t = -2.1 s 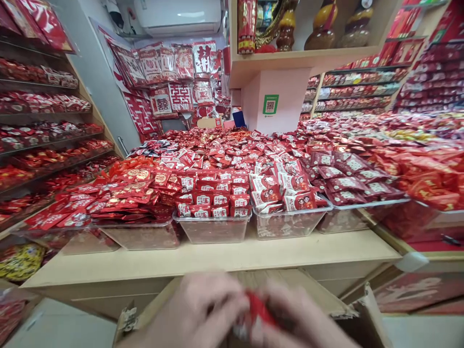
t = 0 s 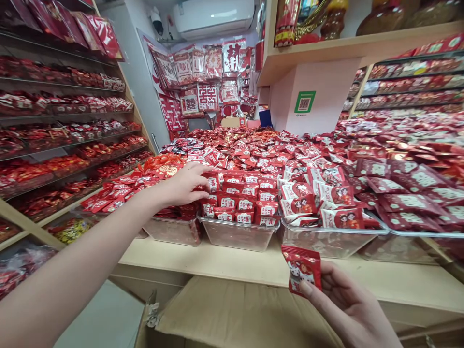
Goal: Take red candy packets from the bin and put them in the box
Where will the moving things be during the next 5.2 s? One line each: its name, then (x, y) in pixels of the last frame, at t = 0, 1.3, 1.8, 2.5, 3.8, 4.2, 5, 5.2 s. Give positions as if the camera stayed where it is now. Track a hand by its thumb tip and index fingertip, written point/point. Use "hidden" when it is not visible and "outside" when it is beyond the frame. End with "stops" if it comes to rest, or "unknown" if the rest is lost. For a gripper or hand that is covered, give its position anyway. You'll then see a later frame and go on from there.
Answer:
red candy packet: (302, 270) (294, 274) (294, 272) (298, 279) (284, 283) stops
left hand: (209, 194)/(208, 194) (206, 172)/(209, 170) (216, 170)/(218, 170) (296, 269)/(287, 273) (295, 297)/(289, 288) (294, 294)/(293, 290) (268, 156)/(267, 158) (273, 163)/(266, 167)
right hand: (303, 287)/(298, 268) (298, 287)/(290, 275) (298, 283)/(290, 272) (304, 281)/(296, 277) (296, 290)/(294, 293) (297, 292)/(297, 295) (298, 290)/(295, 288) (297, 289)/(295, 288)

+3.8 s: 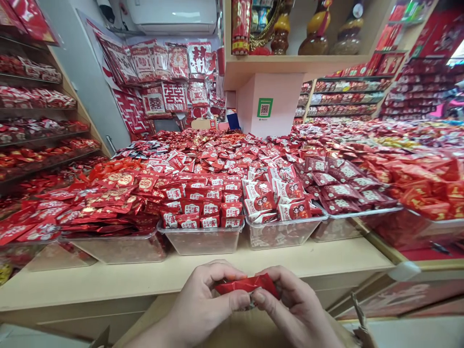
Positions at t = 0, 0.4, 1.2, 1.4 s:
left hand: (255, 300)/(251, 292) (254, 297)/(254, 292) (228, 161)/(230, 163) (237, 168)/(232, 172)

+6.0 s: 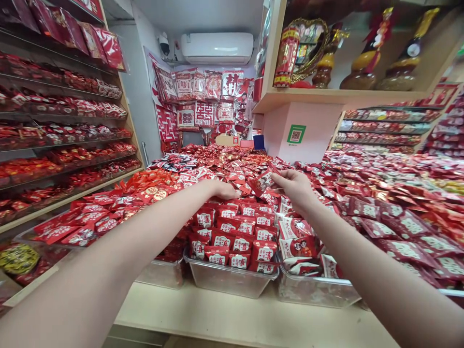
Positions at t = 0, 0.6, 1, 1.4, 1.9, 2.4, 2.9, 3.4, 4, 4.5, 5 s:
red candy packet: (264, 183) (254, 181) (246, 184) (246, 184) (248, 185) (246, 186) (232, 186) (223, 186) hidden hidden hidden
left hand: (240, 198)/(235, 197) (242, 194)/(234, 194) (232, 198)/(226, 199) (235, 197)/(231, 198) (230, 198)/(225, 198) (228, 195)/(224, 194) (221, 194)/(219, 195) (219, 193)/(221, 191) (223, 197)/(222, 197) (217, 183)/(219, 184) outside
right hand: (270, 174)/(275, 179) (257, 174)/(261, 177) (251, 176)/(255, 180) (250, 177)/(254, 179) (250, 178)/(255, 181) (249, 179)/(253, 182) (235, 181)/(236, 184) (222, 192)/(224, 195) (227, 195)/(229, 196) (261, 204)/(261, 210) unknown

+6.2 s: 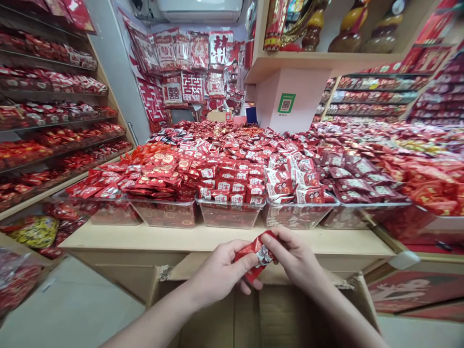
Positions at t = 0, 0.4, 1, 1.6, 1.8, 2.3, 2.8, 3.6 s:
red candy packet: (257, 256) (248, 236) (256, 238) (286, 187) (273, 150) (248, 139) (231, 150) hidden
left hand: (261, 254)/(262, 252) (250, 231)/(243, 217) (260, 235)/(252, 217) (215, 144)/(220, 142) (231, 148)/(234, 149) (231, 162)/(229, 163) (219, 156)/(229, 161) (226, 161)/(225, 161)
right hand: (263, 237)/(263, 248) (259, 254)/(251, 241) (260, 235)/(257, 229) (293, 178)/(296, 186) (279, 141)/(284, 149) (252, 133)/(256, 135) (232, 148)/(233, 150) (235, 160)/(240, 163)

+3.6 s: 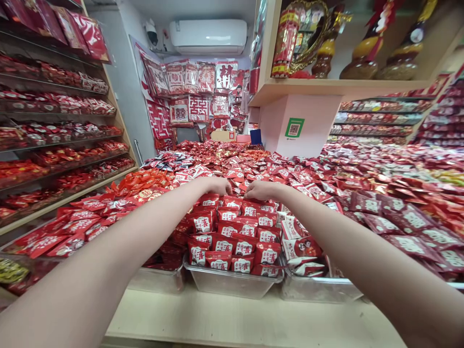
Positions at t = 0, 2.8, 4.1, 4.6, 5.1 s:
left hand: (231, 198)/(231, 197) outside outside outside outside

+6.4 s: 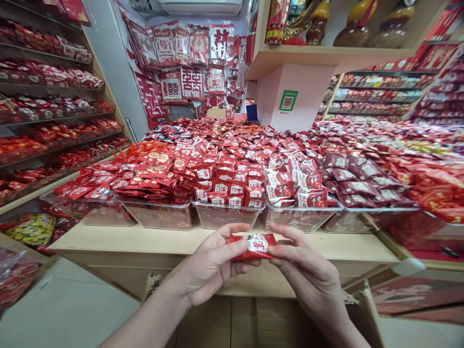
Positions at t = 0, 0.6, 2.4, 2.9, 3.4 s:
left hand: (247, 238)/(249, 230) (258, 242)/(249, 231) (250, 158)/(241, 162) (247, 157)/(239, 160) (243, 159)/(239, 162)
right hand: (275, 261)/(271, 252) (264, 236)/(261, 242) unknown

